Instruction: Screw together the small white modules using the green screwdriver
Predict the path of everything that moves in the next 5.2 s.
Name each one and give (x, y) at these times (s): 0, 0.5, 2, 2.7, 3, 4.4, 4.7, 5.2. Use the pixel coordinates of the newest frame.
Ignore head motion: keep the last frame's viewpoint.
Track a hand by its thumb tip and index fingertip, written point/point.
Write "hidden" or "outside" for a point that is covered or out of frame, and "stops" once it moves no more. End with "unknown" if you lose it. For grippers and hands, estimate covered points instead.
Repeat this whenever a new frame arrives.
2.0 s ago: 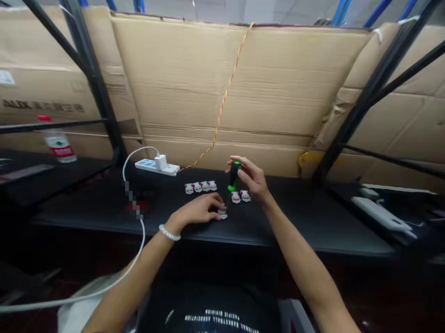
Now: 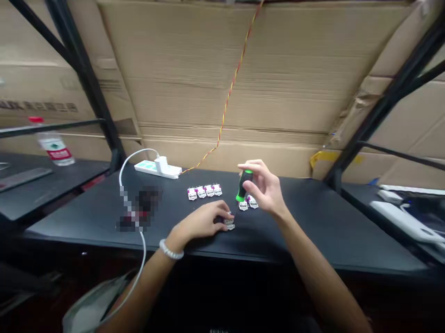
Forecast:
green and black screwdriver: (243, 191) (243, 190) (246, 191) (245, 190) (244, 190) (248, 188) (253, 186) (261, 182)
left hand: (227, 229)/(235, 224) (228, 230)/(233, 224) (228, 230)/(233, 224) (231, 230)/(233, 224) (231, 230)/(233, 224) (230, 223)/(230, 230) (233, 220)/(233, 225) (235, 214)/(236, 219)
right hand: (243, 184)/(237, 170) (240, 183)/(240, 165) (243, 182)/(241, 165) (251, 180)/(243, 161) (247, 182)/(242, 159) (250, 181)/(249, 158) (256, 178)/(256, 156) (266, 173)/(266, 152)

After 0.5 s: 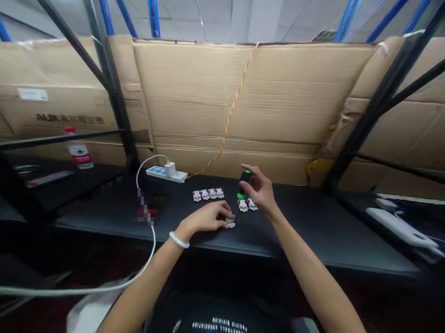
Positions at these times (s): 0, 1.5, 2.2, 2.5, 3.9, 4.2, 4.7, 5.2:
green and black screwdriver: (243, 189) (245, 189) (244, 188) (243, 188) (247, 187) (251, 185) (258, 182) (244, 187)
left hand: (230, 228)/(234, 223) (229, 227)/(234, 222) (232, 228)/(234, 223) (232, 228)/(234, 223) (231, 221)/(231, 227) (234, 218)/(234, 223) (235, 213)/(236, 219) (224, 227)/(233, 219)
right hand: (240, 182)/(240, 167) (243, 181)/(241, 167) (249, 179)/(242, 163) (245, 181)/(241, 162) (248, 180)/(248, 161) (254, 177)/(254, 159) (262, 173)/(262, 156) (242, 182)/(245, 165)

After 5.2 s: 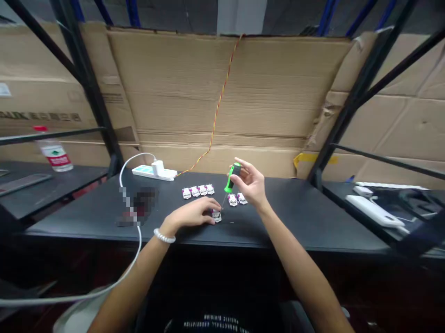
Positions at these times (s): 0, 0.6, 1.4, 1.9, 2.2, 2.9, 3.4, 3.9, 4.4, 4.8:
right hand: (229, 177)/(232, 160) (225, 181)/(228, 163) (224, 182)/(228, 166) (224, 182)/(228, 166) (224, 182)/(228, 165) (227, 180)/(230, 162) (224, 181)/(227, 164) stops

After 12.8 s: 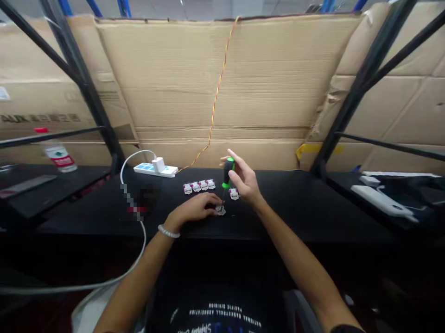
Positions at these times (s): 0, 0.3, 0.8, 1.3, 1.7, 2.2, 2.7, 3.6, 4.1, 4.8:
green and black screwdriver: (227, 179) (227, 181) (226, 179) (226, 179) (229, 178) (237, 172) (243, 168) (246, 166) stops
small white module: (220, 210) (221, 210) (221, 210) (221, 210) (221, 210) (220, 208) (220, 209) hidden hidden (221, 193)
left hand: (218, 213)/(225, 211) (218, 214)/(225, 210) (218, 214)/(225, 211) (218, 214)/(225, 210) (218, 214)/(225, 211) (222, 214)/(227, 206) (223, 217)/(231, 205) (231, 220)/(240, 220) (225, 213)/(228, 212) (222, 200)/(225, 194)
right hand: (229, 172)/(225, 151) (225, 176)/(225, 156) (229, 172)/(225, 152) (226, 174)/(225, 153) (226, 171)/(228, 151) (231, 165)/(238, 149) (239, 160)/(247, 146) (244, 157)/(250, 144) stops

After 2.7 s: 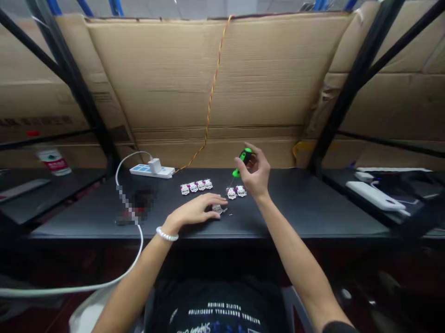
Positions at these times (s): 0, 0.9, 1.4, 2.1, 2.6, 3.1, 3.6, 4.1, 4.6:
green and black screwdriver: (239, 167) (242, 165) (242, 166) (242, 165) (243, 166) (226, 181) (238, 170) (234, 173) (227, 180)
small white module: (218, 209) hidden hidden (219, 192) (222, 194) stops
small white module: (208, 184) (208, 184) (208, 184) hidden hidden hidden (208, 185) (204, 206) (215, 212)
left hand: (221, 216)/(229, 204) (228, 220)/(238, 219) (222, 212)/(226, 212) (220, 200)/(223, 194) (223, 192)/(224, 182) unknown
right hand: (235, 159)/(243, 145) (239, 156)/(245, 143) (238, 157)/(245, 143) (239, 156)/(244, 143) (241, 156)/(244, 143) (223, 172)/(212, 157) (240, 159)/(238, 145) (233, 163)/(234, 148) (223, 172)/(225, 156)

